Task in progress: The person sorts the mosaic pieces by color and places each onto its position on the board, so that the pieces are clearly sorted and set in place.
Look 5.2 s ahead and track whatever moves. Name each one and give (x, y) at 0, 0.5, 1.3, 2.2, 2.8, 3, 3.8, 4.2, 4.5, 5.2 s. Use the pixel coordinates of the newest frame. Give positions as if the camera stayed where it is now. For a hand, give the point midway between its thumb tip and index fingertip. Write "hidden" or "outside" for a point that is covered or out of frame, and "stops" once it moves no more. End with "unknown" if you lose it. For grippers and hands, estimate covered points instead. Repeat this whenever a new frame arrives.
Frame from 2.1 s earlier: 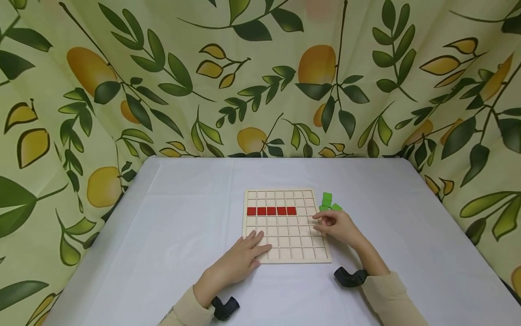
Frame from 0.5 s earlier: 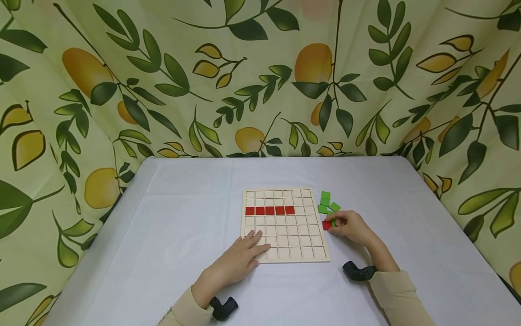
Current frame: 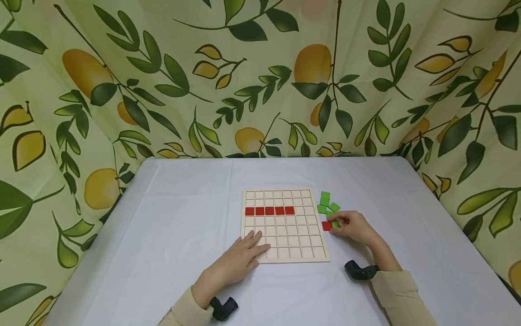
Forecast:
red square mosaic tile: (327, 225) (327, 226) (327, 221) (317, 215) (313, 212) (311, 212) (305, 210) (302, 210) stops
right hand: (334, 229) (334, 230) (334, 224) (324, 218) (319, 216) (317, 214) (311, 213) (308, 212) stops

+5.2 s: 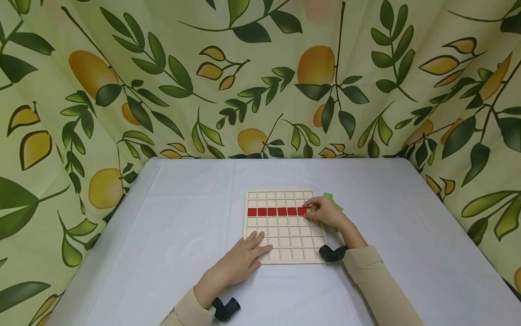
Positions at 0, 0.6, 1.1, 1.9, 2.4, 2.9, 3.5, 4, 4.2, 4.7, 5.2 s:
right hand: (308, 213) (308, 213) (312, 216) (324, 222) (332, 226) (339, 229) (347, 230) stops

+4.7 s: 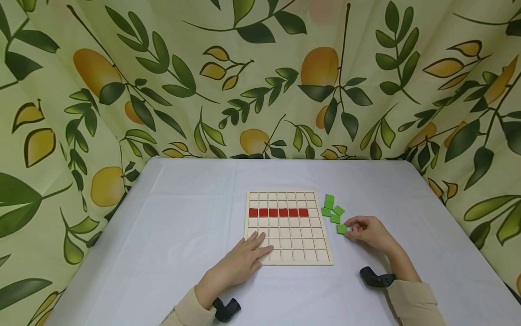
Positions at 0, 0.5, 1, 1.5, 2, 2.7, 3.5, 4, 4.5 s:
green square mosaic tile: (342, 229) (341, 225) (332, 222) (325, 221) (317, 220) (308, 218) (297, 218) (291, 217) (286, 217)
right hand: (350, 233) (349, 230) (339, 226) (332, 225) (324, 224) (315, 221) (303, 222) (297, 221) (292, 221)

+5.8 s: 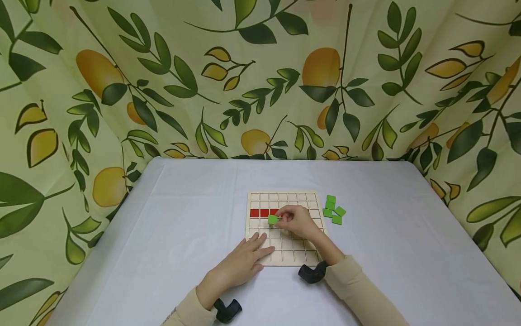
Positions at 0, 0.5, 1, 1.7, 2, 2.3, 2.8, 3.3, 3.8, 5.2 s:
green square mosaic tile: (273, 219) (266, 221) (261, 221) (256, 222) stops
right hand: (278, 223) (271, 224) (265, 224) (260, 225) (259, 225) (258, 225) (258, 225) (259, 225) (267, 227) (301, 219)

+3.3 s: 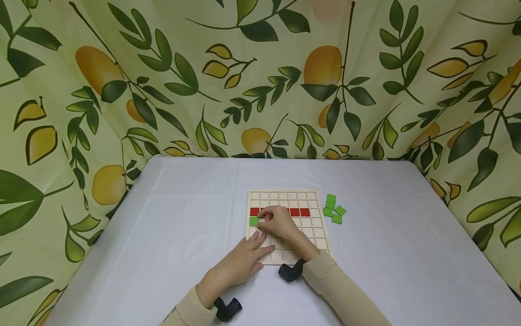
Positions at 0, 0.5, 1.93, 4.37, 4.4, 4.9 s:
right hand: (259, 224) (267, 226) (302, 218) (344, 210) stops

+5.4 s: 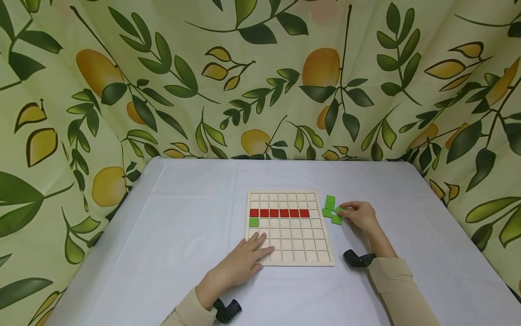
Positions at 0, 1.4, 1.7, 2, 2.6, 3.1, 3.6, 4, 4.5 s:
green square mosaic tile: (339, 211) (340, 209) (339, 209) (337, 210) (329, 213) (322, 215) (315, 218) (310, 219) (305, 220)
right hand: (345, 212) (348, 213) (346, 213) (345, 214) (336, 216) (329, 218) (321, 221) (317, 223) (311, 224)

